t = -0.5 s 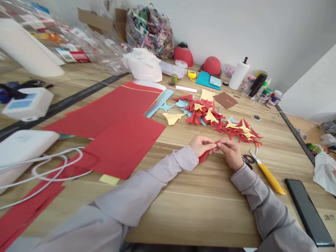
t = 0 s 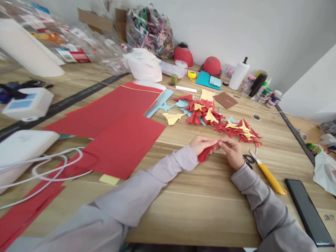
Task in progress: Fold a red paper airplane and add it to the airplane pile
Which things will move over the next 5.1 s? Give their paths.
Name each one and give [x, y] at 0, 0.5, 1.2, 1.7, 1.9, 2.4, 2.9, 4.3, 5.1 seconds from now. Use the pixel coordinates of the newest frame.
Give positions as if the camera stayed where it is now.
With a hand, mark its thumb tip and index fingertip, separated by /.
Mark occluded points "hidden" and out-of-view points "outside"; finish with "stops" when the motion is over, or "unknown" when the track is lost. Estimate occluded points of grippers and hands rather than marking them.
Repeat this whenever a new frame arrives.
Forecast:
red paper airplane: [206, 152] [205, 153] [211, 144] stops
left hand: [220, 143]/[217, 146] [220, 144]/[217, 147] [213, 143]/[213, 147] [212, 142]/[211, 145] [211, 142]/[209, 145] [210, 142]/[207, 144] [211, 143]/[208, 144] [212, 143]/[212, 144] [212, 142]/[211, 145]
right hand: [219, 143]/[218, 143] [219, 142]/[216, 145] [216, 144]/[211, 146] stops

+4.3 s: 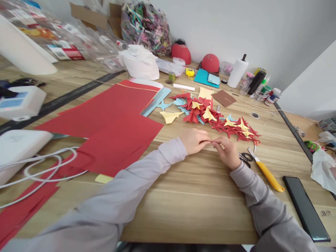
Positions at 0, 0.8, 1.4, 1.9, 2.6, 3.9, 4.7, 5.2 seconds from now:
left hand: [210, 141]/[210, 143] [210, 141]/[209, 144] [211, 141]/[210, 143] [211, 140]/[211, 142] [209, 141]/[210, 142] [212, 135]/[214, 129] [212, 145]/[213, 136] [214, 146]/[214, 144]
right hand: [214, 143]/[211, 144] [213, 144]/[209, 143] [212, 145]/[210, 142] [214, 143]/[212, 142] [214, 143]/[212, 144] [226, 134]/[224, 125] [217, 139]/[216, 136] [216, 139]/[216, 136]

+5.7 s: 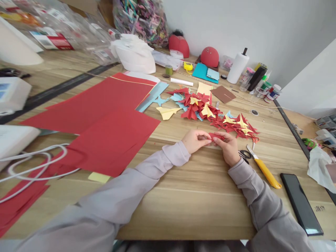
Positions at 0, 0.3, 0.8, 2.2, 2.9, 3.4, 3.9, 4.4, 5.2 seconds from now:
red paper airplane: [213, 137] [214, 136] [213, 137] [211, 138] [213, 137] [214, 136] [208, 131] [211, 132] [210, 139]
left hand: [212, 142]/[212, 140] [212, 142]/[211, 141] [213, 140]/[210, 140] [210, 134]/[207, 134] [215, 140]/[207, 134] [205, 138]/[209, 135] [203, 133]/[204, 132] [216, 140]/[210, 138] [212, 136]/[210, 134]
right hand: [213, 139]/[215, 133] [211, 140]/[214, 134] [211, 139]/[213, 134] [213, 140]/[214, 134] [212, 141]/[214, 134] [214, 138]/[216, 132] [212, 141]/[207, 134] [214, 136]/[216, 137] [214, 141]/[215, 135]

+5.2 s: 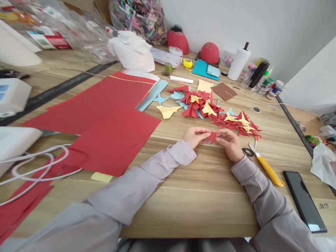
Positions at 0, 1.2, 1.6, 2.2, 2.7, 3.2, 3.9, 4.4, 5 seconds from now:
red paper airplane: [212, 137] [208, 134] stops
right hand: [216, 139]/[217, 133] [212, 138]/[213, 137] [211, 139]/[211, 138] [211, 137]/[211, 138] [211, 135]/[213, 136] [212, 134]/[213, 135] [212, 135]/[213, 135] [211, 137]/[215, 131] [212, 137]/[215, 129]

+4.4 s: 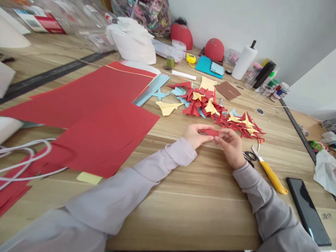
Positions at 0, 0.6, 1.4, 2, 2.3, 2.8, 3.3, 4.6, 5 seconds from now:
red paper airplane: [211, 132] [211, 133] [218, 129] [219, 129] [218, 130] [223, 131] [225, 137] [211, 149] [221, 141]
left hand: [217, 139]/[215, 128] [218, 140]/[215, 128] [215, 131]/[211, 128] [215, 130]/[212, 129] [214, 129]/[212, 130] [217, 133]/[217, 132] [215, 131]/[214, 131] [216, 129]/[217, 138] [211, 126]/[212, 130]
right hand: [214, 139]/[219, 132] [215, 139]/[218, 130] [218, 136]/[215, 135] [213, 136]/[211, 136] [213, 135]/[214, 136] [213, 133]/[215, 132] [226, 144]/[223, 143] [216, 155]/[212, 154] [223, 144]/[220, 145]

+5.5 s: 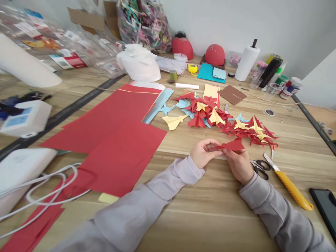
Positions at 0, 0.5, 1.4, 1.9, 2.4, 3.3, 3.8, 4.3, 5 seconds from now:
red paper airplane: [231, 146] [223, 146] [197, 119] stops
left hand: [226, 155]/[221, 147] [212, 141]/[213, 139] [204, 135]/[203, 134] [183, 116]/[182, 117] [196, 119]/[202, 121] [187, 123]/[190, 121] [181, 118]/[188, 116] [186, 126]/[191, 124] [151, 153]/[150, 156]
right hand: [224, 149]/[226, 148] [225, 151]/[228, 155] [221, 148]/[225, 146] [224, 148]/[224, 147] stops

